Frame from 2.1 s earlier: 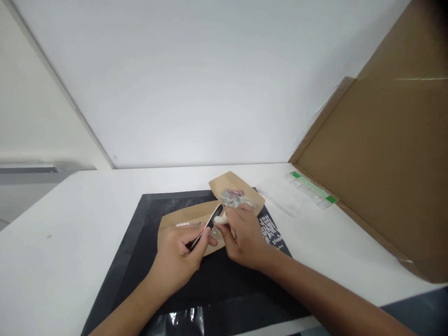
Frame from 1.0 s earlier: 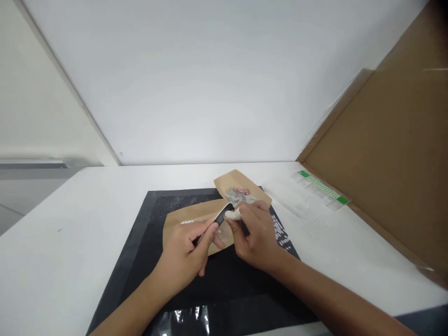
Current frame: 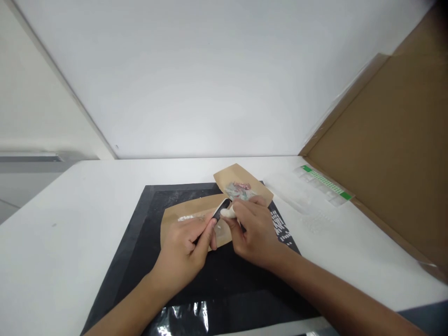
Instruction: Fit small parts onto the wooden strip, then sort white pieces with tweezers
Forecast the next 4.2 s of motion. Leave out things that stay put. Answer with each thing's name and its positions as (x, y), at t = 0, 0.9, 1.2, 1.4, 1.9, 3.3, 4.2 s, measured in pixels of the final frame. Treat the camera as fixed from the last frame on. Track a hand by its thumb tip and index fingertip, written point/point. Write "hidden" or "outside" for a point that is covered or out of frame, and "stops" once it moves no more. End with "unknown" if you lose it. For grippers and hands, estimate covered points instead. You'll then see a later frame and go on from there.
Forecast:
black and white flat strip tool: (215, 217) (215, 215) (209, 207) (200, 204) (199, 203) (196, 204) (200, 207)
left hand: (216, 223)/(215, 249) (214, 222)/(214, 242) (207, 217)/(209, 232) (201, 211)/(203, 227) (200, 212)/(204, 226) (198, 210)/(199, 223) (204, 212)/(207, 204)
right hand: (230, 210)/(237, 223) (228, 213)/(236, 225) (230, 207)/(229, 211) (229, 210)/(228, 212) (254, 188)/(255, 188) (247, 193)/(246, 189) (239, 224)/(238, 200)

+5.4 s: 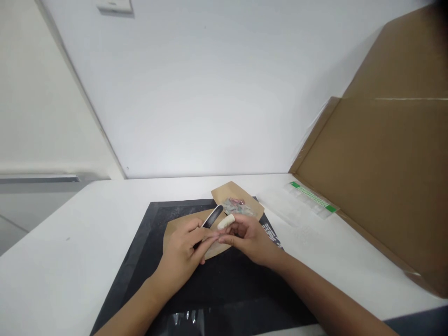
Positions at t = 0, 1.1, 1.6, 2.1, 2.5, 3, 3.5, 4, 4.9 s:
left hand: (213, 236)/(219, 236) (212, 231)/(222, 228) (211, 231)/(213, 248) (210, 231)/(219, 231) (210, 230)/(214, 246) (210, 230)/(219, 233) (210, 231)/(220, 224) (207, 228)/(215, 226) (207, 227)/(213, 227)
right hand: (219, 241)/(220, 231) (227, 220)/(230, 233) (227, 217)/(230, 230) (225, 219)/(230, 232) (225, 218)/(230, 232) (225, 219)/(230, 231) (225, 216)/(229, 227) (247, 201)/(251, 203) (251, 195)/(256, 198)

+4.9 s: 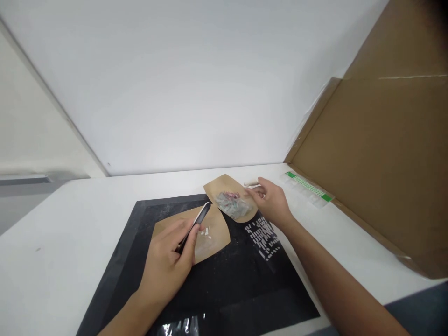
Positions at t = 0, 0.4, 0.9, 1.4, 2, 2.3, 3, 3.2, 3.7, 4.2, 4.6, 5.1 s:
black and white flat strip tool: (196, 223) (195, 223) (194, 223) (195, 224) (194, 223) (194, 223) (193, 223) (194, 223) (201, 230) (205, 232) (204, 231) (204, 226)
left hand: (197, 229)/(205, 227) (197, 229)/(202, 237) (195, 229)/(199, 245) (196, 230)/(204, 227) (196, 230)/(201, 235) (197, 229)/(202, 228) (196, 228)/(202, 217) (197, 228)/(204, 222) (204, 233)/(213, 222) (206, 236)/(217, 221) (205, 236)/(217, 225) (203, 236)/(214, 220)
right hand: (246, 188)/(252, 192) (248, 192)/(252, 201) (250, 198)/(244, 189) (245, 207)/(241, 203) (243, 201)/(246, 200) (243, 200)/(249, 198) (245, 196)/(251, 197) (245, 195)/(253, 194) (221, 225)/(221, 220) (222, 222)/(228, 230) (223, 220)/(227, 234) (219, 218)/(224, 231)

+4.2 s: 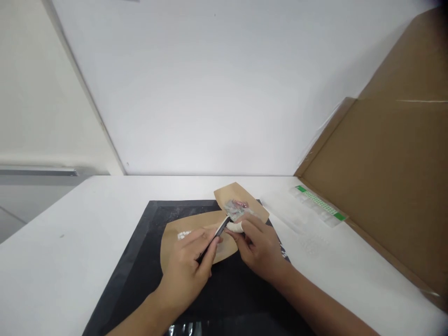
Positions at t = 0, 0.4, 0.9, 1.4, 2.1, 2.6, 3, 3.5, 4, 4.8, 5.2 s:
black and white flat strip tool: (216, 236) (215, 236) (214, 231) (214, 230) (214, 230) (212, 228) (211, 228) (208, 228) (203, 228) (195, 227) (192, 225)
left hand: (217, 241)/(227, 228) (216, 240)/(227, 231) (213, 240)/(225, 226) (213, 239)/(224, 228) (213, 239)/(224, 226) (212, 235)/(221, 226) (212, 234)/(221, 227) (209, 234)/(216, 225) unknown
right hand: (232, 229)/(237, 238) (233, 227)/(236, 242) (229, 225)/(234, 238) (228, 223)/(232, 236) (227, 223)/(232, 236) (237, 214)/(239, 208) (242, 211)/(246, 204) (252, 218)/(239, 202) (283, 208)/(225, 257) (269, 213)/(223, 259) (246, 213)/(249, 208)

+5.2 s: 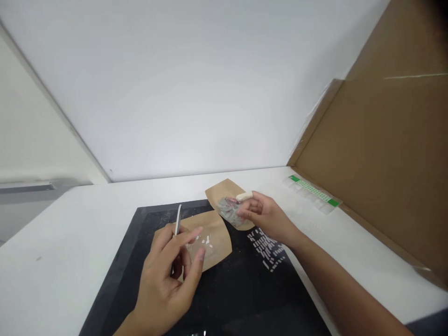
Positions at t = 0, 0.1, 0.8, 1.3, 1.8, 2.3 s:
black and white flat strip tool: (176, 233) (176, 233) (175, 230) (165, 227) (157, 230) (162, 231)
left hand: (198, 251)/(201, 232) (196, 251)/(199, 232) (197, 244)/(198, 226) (188, 240)/(188, 222) (183, 237)/(184, 220) (178, 237)/(178, 214)
right hand: (237, 212)/(241, 206) (241, 206)/(250, 201) (241, 206)/(248, 198) (253, 196)/(251, 202) (250, 207)/(254, 205) (255, 204)/(248, 197)

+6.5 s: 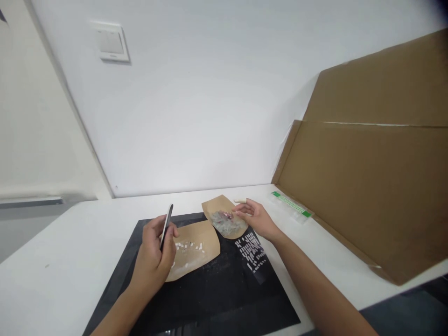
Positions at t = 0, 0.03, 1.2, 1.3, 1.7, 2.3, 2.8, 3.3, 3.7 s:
black and white flat strip tool: (166, 227) (166, 227) (188, 235) (190, 237) (198, 245) (196, 243) stops
right hand: (235, 212)/(236, 208) (235, 212)/(236, 207) (219, 224)/(225, 221) (214, 229)/(220, 225) (211, 235)/(215, 232) (216, 232)/(210, 236) (213, 233)/(216, 240) (212, 235)/(217, 245) (210, 234)/(211, 244)

